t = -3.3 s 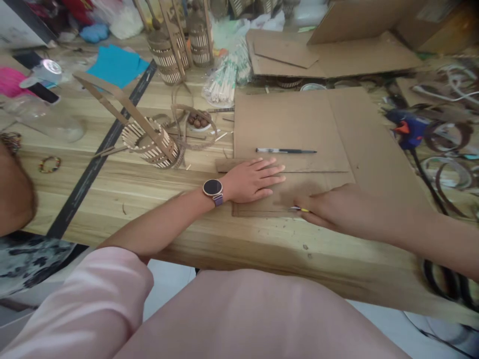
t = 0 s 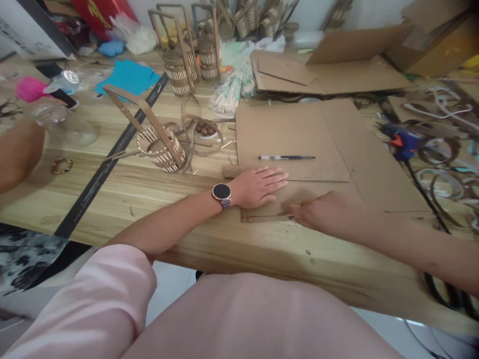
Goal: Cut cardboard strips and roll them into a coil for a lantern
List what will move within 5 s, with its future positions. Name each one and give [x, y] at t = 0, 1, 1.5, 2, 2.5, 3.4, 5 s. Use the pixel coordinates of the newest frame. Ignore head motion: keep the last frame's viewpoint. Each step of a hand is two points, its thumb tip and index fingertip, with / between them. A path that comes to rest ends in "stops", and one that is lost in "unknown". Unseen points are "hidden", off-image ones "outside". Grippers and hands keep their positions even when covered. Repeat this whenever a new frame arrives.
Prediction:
yellow and black utility knife: hidden [316, 162] [316, 162] [316, 162] [316, 162] [316, 162] [383, 240]
large brown cardboard sheet: [311, 158] [316, 163] [323, 162] [325, 159] [318, 161] [299, 165] [282, 169]
left hand: [276, 199]/[286, 183] [249, 225]/[238, 206] [238, 209]/[225, 193] [234, 210]/[227, 193] [225, 207]/[214, 181] [204, 206]/[220, 200] [215, 209]/[216, 201]

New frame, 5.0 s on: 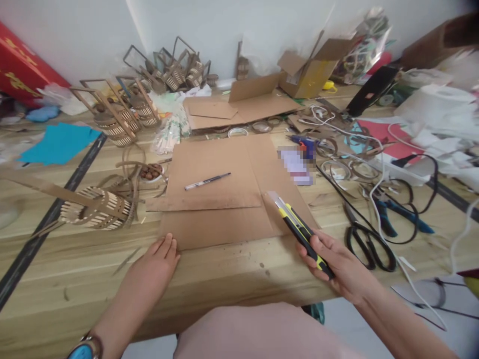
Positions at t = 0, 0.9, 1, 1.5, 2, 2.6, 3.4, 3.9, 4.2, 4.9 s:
yellow and black utility knife: [301, 233] [361, 250] [362, 252] [363, 250] [360, 247] [365, 251] [351, 235] [351, 238] [344, 239] [343, 242]
right hand: [305, 235]/[300, 243] [361, 247]/[357, 260] [363, 247]/[361, 262] [355, 238]/[358, 259] [361, 246]/[353, 255] [362, 245]/[364, 265] [354, 248]/[341, 229] [357, 251]/[335, 230] [348, 247]/[335, 229] [348, 249]/[336, 231]

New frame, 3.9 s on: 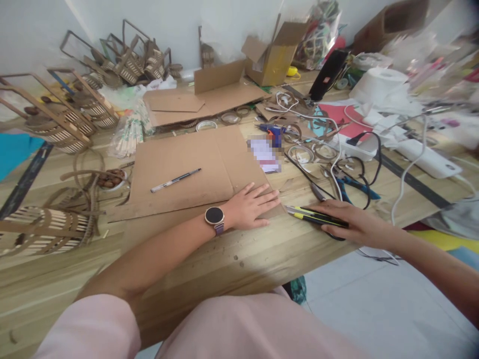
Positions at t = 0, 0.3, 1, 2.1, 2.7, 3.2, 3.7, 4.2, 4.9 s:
yellow and black utility knife: [314, 216] [310, 218] [310, 221] [307, 216] [306, 219] [319, 235] [310, 231] [297, 229] [290, 231]
large brown cardboard sheet: [200, 181] [200, 181] [200, 181] [200, 181] [200, 181] [201, 179] [201, 179] [211, 179] [207, 180]
left hand: [269, 223]/[279, 201] [272, 223]/[279, 201] [271, 215]/[278, 201] [267, 208]/[277, 195] [268, 207]/[277, 194] [274, 201]/[280, 190] [285, 194]/[278, 192] [271, 202]/[276, 189] [236, 230]/[245, 213]
right hand: [319, 227]/[302, 211] [313, 225]/[303, 210] [313, 226]/[304, 212] [312, 222]/[302, 209] [310, 228]/[301, 214] [325, 244]/[317, 228] [309, 236]/[307, 222] [297, 234]/[292, 217] [292, 239]/[286, 220]

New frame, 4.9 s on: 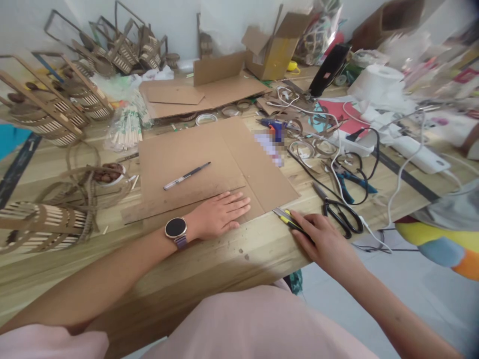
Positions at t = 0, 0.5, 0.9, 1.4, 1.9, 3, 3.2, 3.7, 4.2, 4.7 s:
yellow and black utility knife: [293, 224] [288, 227] [294, 221] [290, 228] [278, 228] [260, 244] [253, 242] [249, 244] [244, 251] [230, 257]
left hand: [241, 225]/[249, 208] [242, 224]/[249, 207] [213, 232]/[226, 216] [214, 230]/[227, 215] [214, 229]/[227, 215] [211, 223]/[222, 214] [211, 224]/[222, 214] [203, 226]/[215, 217] [194, 228]/[208, 215] [194, 228]/[208, 215]
right hand: [296, 232]/[289, 214] [289, 233]/[283, 214] [294, 228]/[289, 210] [292, 235]/[285, 215] [284, 239]/[277, 219] [263, 252]/[256, 228] [257, 253]/[252, 231] [250, 253]/[246, 231] [247, 260]/[243, 237] [233, 266]/[229, 241]

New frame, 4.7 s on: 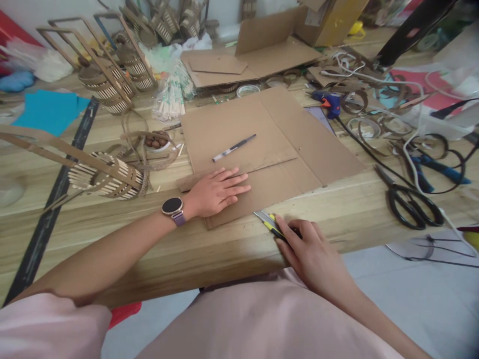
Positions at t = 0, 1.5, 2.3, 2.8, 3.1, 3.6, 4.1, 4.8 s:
yellow and black utility knife: [275, 229] [248, 235] [241, 239] [239, 242] [237, 239] [238, 234] [237, 233] [253, 247]
left hand: [238, 198]/[250, 188] [236, 181]/[248, 168] stops
right hand: [279, 238]/[274, 215] [255, 241]/[246, 222] [249, 247]/[243, 228] [246, 245]/[238, 228] [245, 243]/[235, 228] [248, 239]/[233, 227] [247, 240]/[234, 228] [261, 249]/[243, 233]

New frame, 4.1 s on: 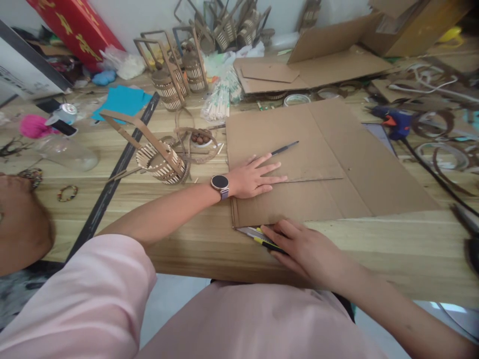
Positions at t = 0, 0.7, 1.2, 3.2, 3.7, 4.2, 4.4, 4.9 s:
yellow and black utility knife: [264, 239] [280, 257] [330, 170] [333, 177] stops
long narrow cardboard strip: hidden hidden hidden hidden [314, 143] [311, 159] [308, 163] [284, 156]
left hand: [269, 187]/[285, 179] [268, 187]/[283, 178] [279, 228]/[279, 204] [294, 226]/[288, 218] [328, 213]/[313, 220] [322, 206]/[314, 224] [325, 212]/[320, 225] [316, 194]/[307, 207]
right hand: [274, 249]/[261, 233] [289, 262]/[271, 241] [334, 177]/[328, 165] unknown

